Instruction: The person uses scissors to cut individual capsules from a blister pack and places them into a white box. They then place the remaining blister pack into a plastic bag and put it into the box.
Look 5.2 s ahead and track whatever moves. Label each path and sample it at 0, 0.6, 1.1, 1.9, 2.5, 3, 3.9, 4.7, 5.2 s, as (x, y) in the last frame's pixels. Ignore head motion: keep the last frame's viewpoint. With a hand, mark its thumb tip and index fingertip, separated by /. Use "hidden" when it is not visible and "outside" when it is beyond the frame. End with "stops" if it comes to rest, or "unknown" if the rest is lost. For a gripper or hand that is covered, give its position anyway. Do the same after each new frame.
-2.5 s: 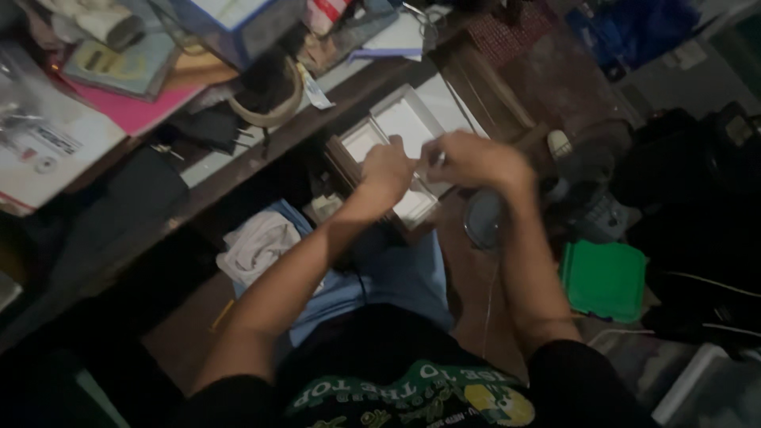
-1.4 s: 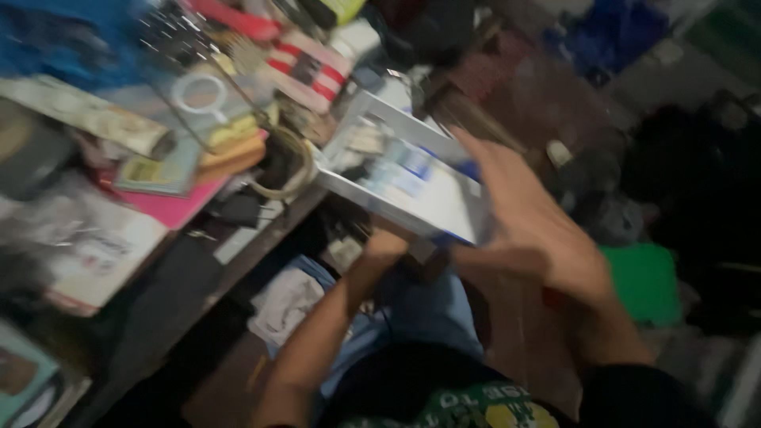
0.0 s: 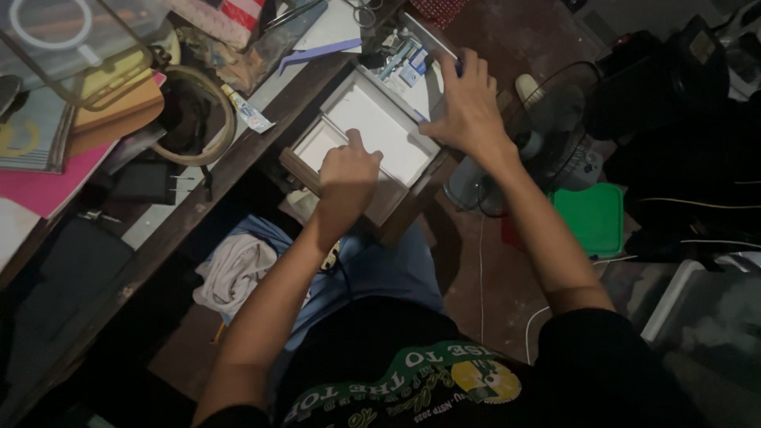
blue and white box of small items: (416, 69) (421, 70) (425, 67) (417, 76) (417, 84) (413, 78) (397, 88) stops
deep white box: (380, 125) (380, 125) (380, 125) (380, 125) (380, 125) (380, 125) (376, 141) (358, 117) (358, 117)
shallow white box tray: (339, 160) (339, 160) (339, 160) (339, 160) (339, 160) (339, 160) (331, 161) (352, 173) (351, 172)
left hand: (369, 164)/(370, 158) (371, 165)/(373, 155) (372, 163)/(372, 157) (372, 164)/(372, 156) (375, 162)/(374, 158) (373, 159)/(375, 154) (375, 182)/(374, 169) (313, 206)/(321, 171) (313, 210)/(321, 177)
right hand: (426, 130)/(439, 51) (423, 130)/(451, 53) (414, 119)/(421, 79) (415, 116)/(413, 110) (423, 134)/(421, 118) (413, 107)/(419, 100) (326, 109)/(317, 95) (296, 147)/(291, 140) (299, 145)/(289, 139)

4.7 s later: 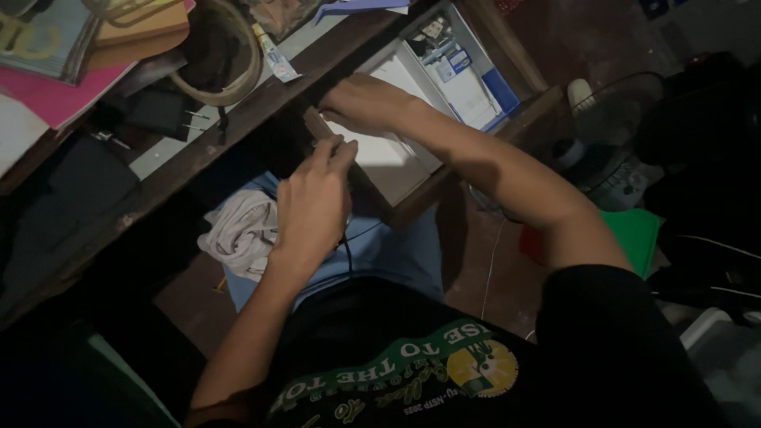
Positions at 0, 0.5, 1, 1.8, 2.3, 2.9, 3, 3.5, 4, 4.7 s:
shallow white box tray: (378, 155) (379, 152) (378, 151) (370, 150) (374, 155) (346, 143) stops
blister pack of red capsules: hidden hidden hidden hidden hidden (415, 133) (420, 140) (368, 159) (385, 167) (379, 170)
left hand: (335, 179)/(350, 145) (334, 183)/(349, 151) (332, 177)/(350, 150) (354, 131)/(354, 119) (347, 117)/(350, 96) (380, 155)/(400, 110) (394, 160)/(412, 117) (349, 88)/(386, 58) (355, 104)/(384, 92) (364, 127)/(371, 100)
right hand: (328, 116)/(324, 108) (331, 116)/(322, 108) (324, 112)/(319, 102) (386, 161)/(389, 158) (404, 147)/(397, 138) (450, 136)/(423, 109) (443, 136)/(421, 108) (433, 144)/(440, 130) (373, 187)/(376, 147) (413, 148)/(411, 134)

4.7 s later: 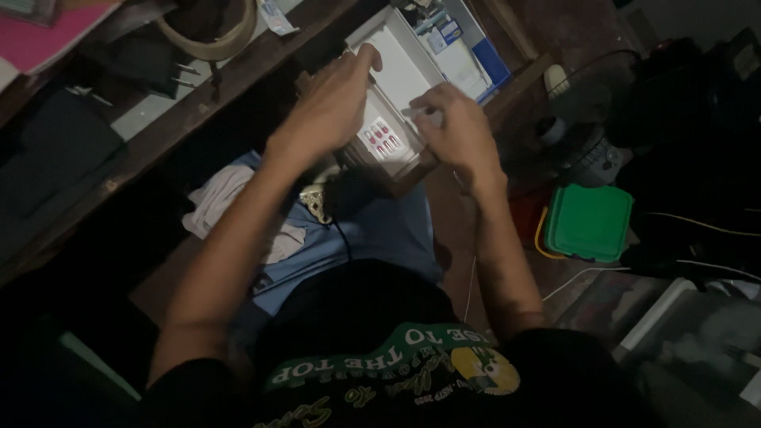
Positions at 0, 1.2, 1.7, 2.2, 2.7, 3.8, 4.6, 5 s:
left hand: (367, 91)/(375, 61) (395, 146)/(370, 78) (415, 160)/(390, 167) (454, 391)/(468, 323) outside/(461, 366) (337, 180)/(329, 132) (199, 244)/(166, 197) (193, 245)/(181, 220)
right hand: (416, 116)/(413, 102) (403, 125)/(372, 111) (425, 150)/(419, 153) (411, 140)/(405, 147) (410, 133)/(406, 138) (301, 163)/(278, 139) (226, 196)/(214, 183) (223, 220)/(217, 205)

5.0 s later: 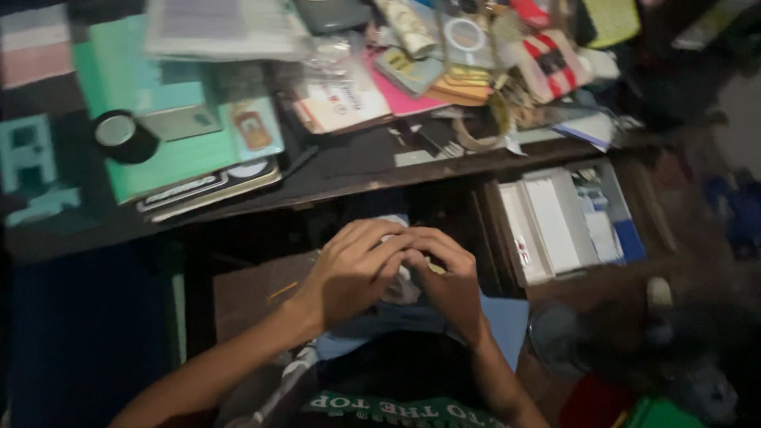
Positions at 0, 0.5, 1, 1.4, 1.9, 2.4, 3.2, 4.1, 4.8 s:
small clear zip bag: (327, 59) (327, 59) (327, 59) (327, 59) (439, 102) (540, 209) (545, 208) (491, 221) (490, 245)
left hand: (400, 256)/(407, 237) (382, 256)/(393, 242) (320, 247)/(332, 214) (351, 279)/(357, 257) (371, 225)/(372, 200) (498, 225)/(504, 207) (527, 215)/(527, 190) (487, 236)/(492, 225) (489, 240)/(492, 227)
right hand: (405, 253)/(404, 242) (407, 248)/(398, 240) (376, 214)/(364, 185) (344, 119)/(340, 85) (477, 131)/(478, 113) (568, 233)/(571, 215) (561, 213)/(567, 199) (504, 215)/(509, 199) (491, 233)/(483, 209)

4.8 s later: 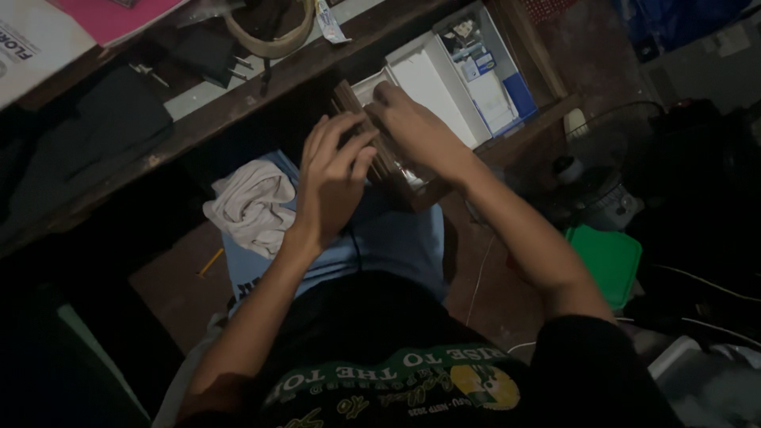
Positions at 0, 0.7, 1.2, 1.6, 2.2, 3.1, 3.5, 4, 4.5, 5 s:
small clear zip bag: (392, 143) (387, 109) (370, 130) (381, 131) (391, 126) (391, 126) (391, 126) hidden hidden hidden
cream pouch with red stripes: outside outside outside outside outside outside outside (408, 125) (347, 130) (320, 151)
left hand: (371, 150)/(371, 131) (375, 157)/(386, 126) (336, 159)/(345, 136) (339, 163)/(344, 141) (332, 153)/(338, 133) (348, 149)/(358, 130) (353, 144)/(366, 121) (371, 141)/(359, 100) (347, 150)/(341, 110) (337, 160)/(334, 122)
right hand: (387, 130)/(368, 103) (392, 144)/(393, 132) (388, 140)/(380, 122) (392, 134)/(373, 120) (386, 141)/(377, 120) outside (440, 0)/outside (441, 163)/(429, 155) (388, 139)/(398, 118) (367, 147)/(378, 115)

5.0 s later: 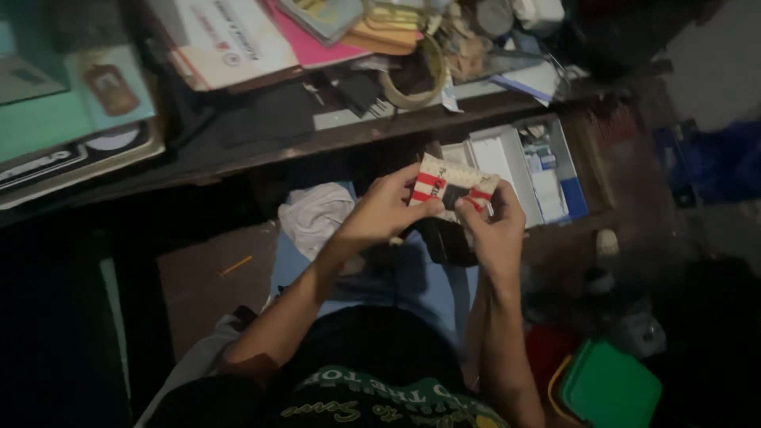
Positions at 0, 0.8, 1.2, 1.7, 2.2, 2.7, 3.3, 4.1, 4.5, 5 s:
cream pouch with red stripes: (453, 190) (456, 153) outside outside stops
flat white and purple package: outside outside outside outside outside (419, 21) (413, 122) (186, 2) outside outside
left hand: (437, 203)/(440, 173) (393, 163)/(398, 128) (319, 131)/(330, 116) (160, 68)/outside (164, 73)/(114, 13) (291, 151)/(274, 131) (355, 102)/(344, 75) outside outside outside
right hand: (459, 200)/(475, 178) (464, 164)/(482, 135) (488, 16)/outside (353, 66)/(343, 51) (308, 37)/(277, 26) (458, 81)/(458, 31) (445, 171)/(443, 136) (366, 154)/(356, 118) (375, 166)/(363, 150) (455, 136)/(456, 117)

